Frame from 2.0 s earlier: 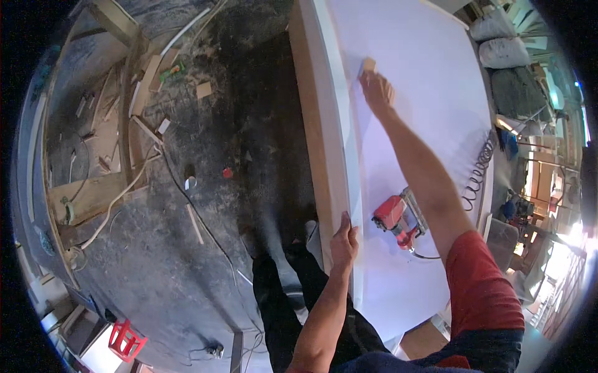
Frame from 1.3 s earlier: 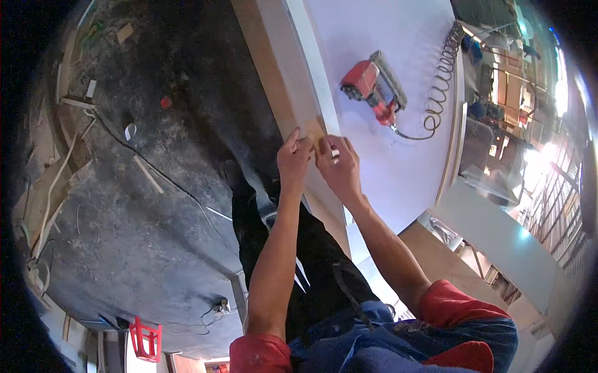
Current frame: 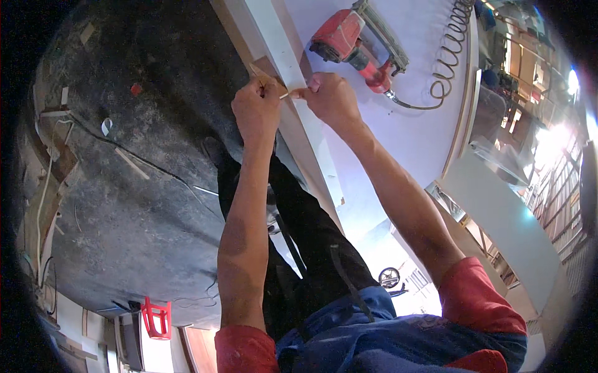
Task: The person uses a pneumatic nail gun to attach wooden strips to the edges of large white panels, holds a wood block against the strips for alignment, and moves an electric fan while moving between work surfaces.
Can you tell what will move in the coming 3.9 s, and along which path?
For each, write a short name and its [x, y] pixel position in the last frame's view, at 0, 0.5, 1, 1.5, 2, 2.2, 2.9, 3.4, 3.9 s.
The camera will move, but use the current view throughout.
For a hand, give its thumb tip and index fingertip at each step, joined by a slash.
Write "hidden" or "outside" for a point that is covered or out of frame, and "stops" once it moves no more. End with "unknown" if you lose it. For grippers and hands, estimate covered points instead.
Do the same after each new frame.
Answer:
red pneumatic nail gun: [357, 45] [357, 45] [357, 45] [357, 45] [350, 61] [338, 68] [333, 64] [336, 65] [341, 69]
small wood block: [269, 80] [265, 52] [288, 6] outside stops
left hand: [272, 83]/[270, 88] [271, 61]/[254, 52] [292, 83]/[288, 82] [302, 83]/[292, 83] [297, 80]/[285, 88] [301, 78]/[290, 89] [303, 77]/[290, 90] [301, 79]/[288, 89] [299, 76]/[287, 82]
right hand: [294, 94]/[316, 95] [294, 95]/[317, 93] [299, 91]/[312, 90] [357, 73]/[374, 44] [358, 94]/[362, 91] [343, 100]/[344, 98] [336, 95]/[334, 86] [337, 97]/[343, 103] [339, 101]/[336, 96]

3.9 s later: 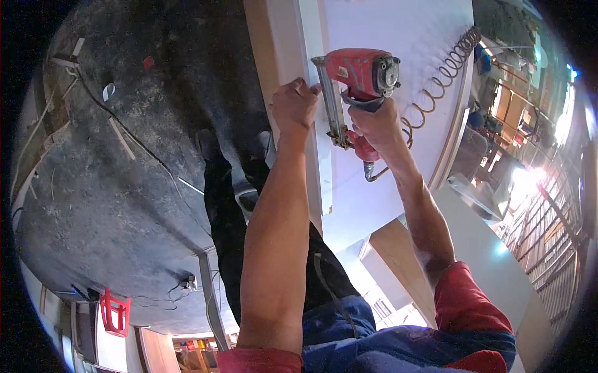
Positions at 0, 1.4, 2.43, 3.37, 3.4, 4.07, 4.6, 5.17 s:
red pneumatic nail gun: [357, 84] [361, 113] [373, 113] stops
small wood block: outside outside [341, 166] [301, 153] stops
left hand: [315, 84]/[301, 88] [317, 93]/[289, 75] [298, 146]/[291, 131] [303, 149]/[301, 145] [303, 149]/[301, 144] [304, 150]/[299, 143] [302, 149]/[296, 149] [302, 152]/[295, 153]
right hand: [351, 109]/[348, 106] [381, 101]/[384, 88] [331, 181]/[347, 162] [321, 165]/[331, 165] stops

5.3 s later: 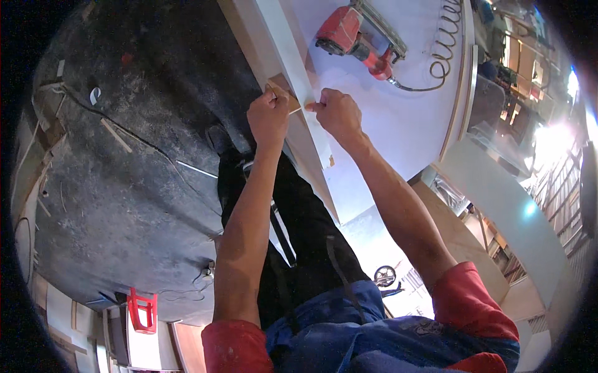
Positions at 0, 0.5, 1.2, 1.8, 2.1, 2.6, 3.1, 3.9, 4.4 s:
red pneumatic nail gun: [360, 39] [360, 39] [360, 39] [360, 39] [351, 33] [369, 87] [340, 101] [340, 109] [376, 82]
small wood block: [284, 96] [304, 85] [337, 70] stops
left hand: [285, 93]/[279, 97] [325, 101]/[303, 79] [305, 104]/[301, 103] [301, 103]/[280, 78] [300, 99]/[276, 70] [305, 102]/[277, 83] [304, 100]/[271, 82] [303, 102]/[273, 82] [274, 32]/[259, 24]
right hand: [308, 107]/[323, 107] [314, 106]/[324, 108] [313, 106]/[324, 107] [342, 52]/[354, 25] [346, 52]/[358, 25] [362, 107]/[366, 95] [337, 122]/[340, 116] [335, 129]/[339, 114] [377, 109]/[389, 83]

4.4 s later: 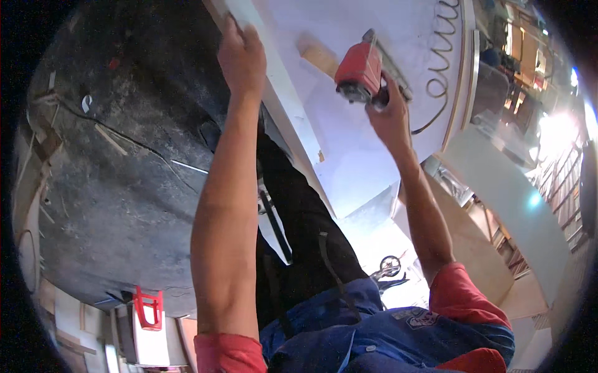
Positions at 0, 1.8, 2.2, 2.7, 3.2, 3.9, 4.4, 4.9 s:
red pneumatic nail gun: [368, 71] [387, 72] stops
electric pedestal fan: hidden [335, 309] [308, 306] [311, 300] [322, 301] [317, 293] [317, 287] [321, 291]
left hand: [250, 23]/[236, 16] [195, 28]/[181, 22] [193, 20]/[180, 15] [213, 18]/[197, 6] [181, 9]/[176, 3] [292, 148]/[284, 132] [292, 126]/[289, 119] [280, 95]/[279, 89]
right hand: [370, 100]/[382, 71] [294, 248]/[299, 244] [290, 276]/[293, 275] [296, 279]/[296, 273] [308, 283]/[308, 280] [307, 279]/[306, 279] [308, 274]/[311, 273] [312, 236]/[317, 230]

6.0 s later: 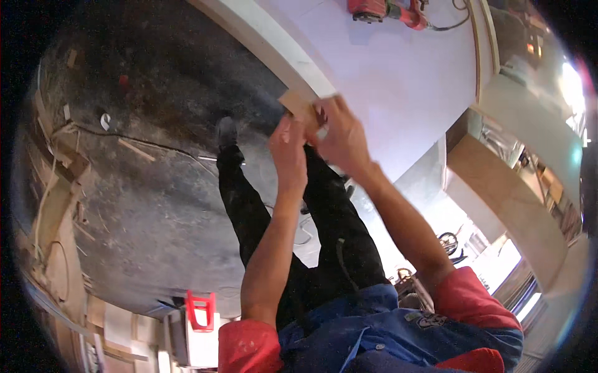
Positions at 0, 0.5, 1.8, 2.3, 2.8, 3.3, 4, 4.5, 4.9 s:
small wood block: [301, 109] [315, 102] [315, 101] [316, 106] [313, 108] [310, 109] [317, 108] stops
left hand: [300, 117]/[299, 106] [313, 103]/[316, 101] [315, 102]/[316, 102] [318, 113]/[308, 102] [314, 112]/[310, 103] [309, 112]/[307, 103] [313, 109]/[312, 102] stops
right hand: [310, 121]/[322, 101] [354, 107]/[357, 95] [343, 109]/[353, 92] [342, 109]/[353, 91] [342, 109]/[353, 90] [341, 110]/[354, 92] [338, 116]/[350, 88] stops

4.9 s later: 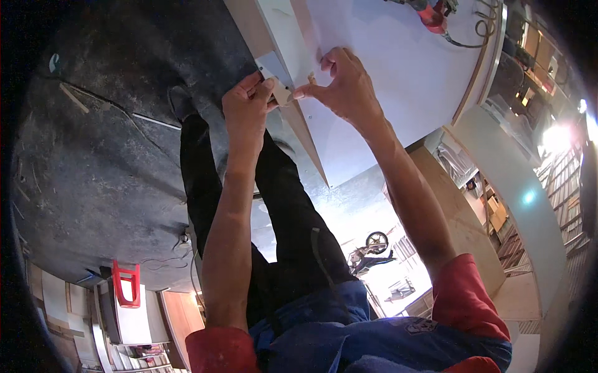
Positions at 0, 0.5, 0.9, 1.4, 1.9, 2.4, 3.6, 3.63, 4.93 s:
red pneumatic nail gun: [426, 9] [426, 9] [426, 9] [426, 9] [426, 9] [426, 9] [361, 145] [361, 145] [342, 141]
small wood block: [276, 78] [276, 79] [277, 79] [239, 84] [215, 79] stops
left hand: [271, 78]/[271, 74] [271, 78]/[271, 74] [273, 79]/[271, 73] [253, 97]/[234, 77] [303, 105]/[287, 78] [293, 50]/[276, 32] [292, 47]/[271, 25] [292, 47]/[272, 25] [297, 47]/[273, 26]
right hand: [297, 97]/[324, 66] [303, 90]/[325, 66] [303, 87]/[323, 68] [306, 87]/[328, 64] [309, 85]/[333, 65] [307, 76]/[326, 57] [340, 152]/[348, 136] [337, 150]/[345, 134] [333, 156]/[338, 135]

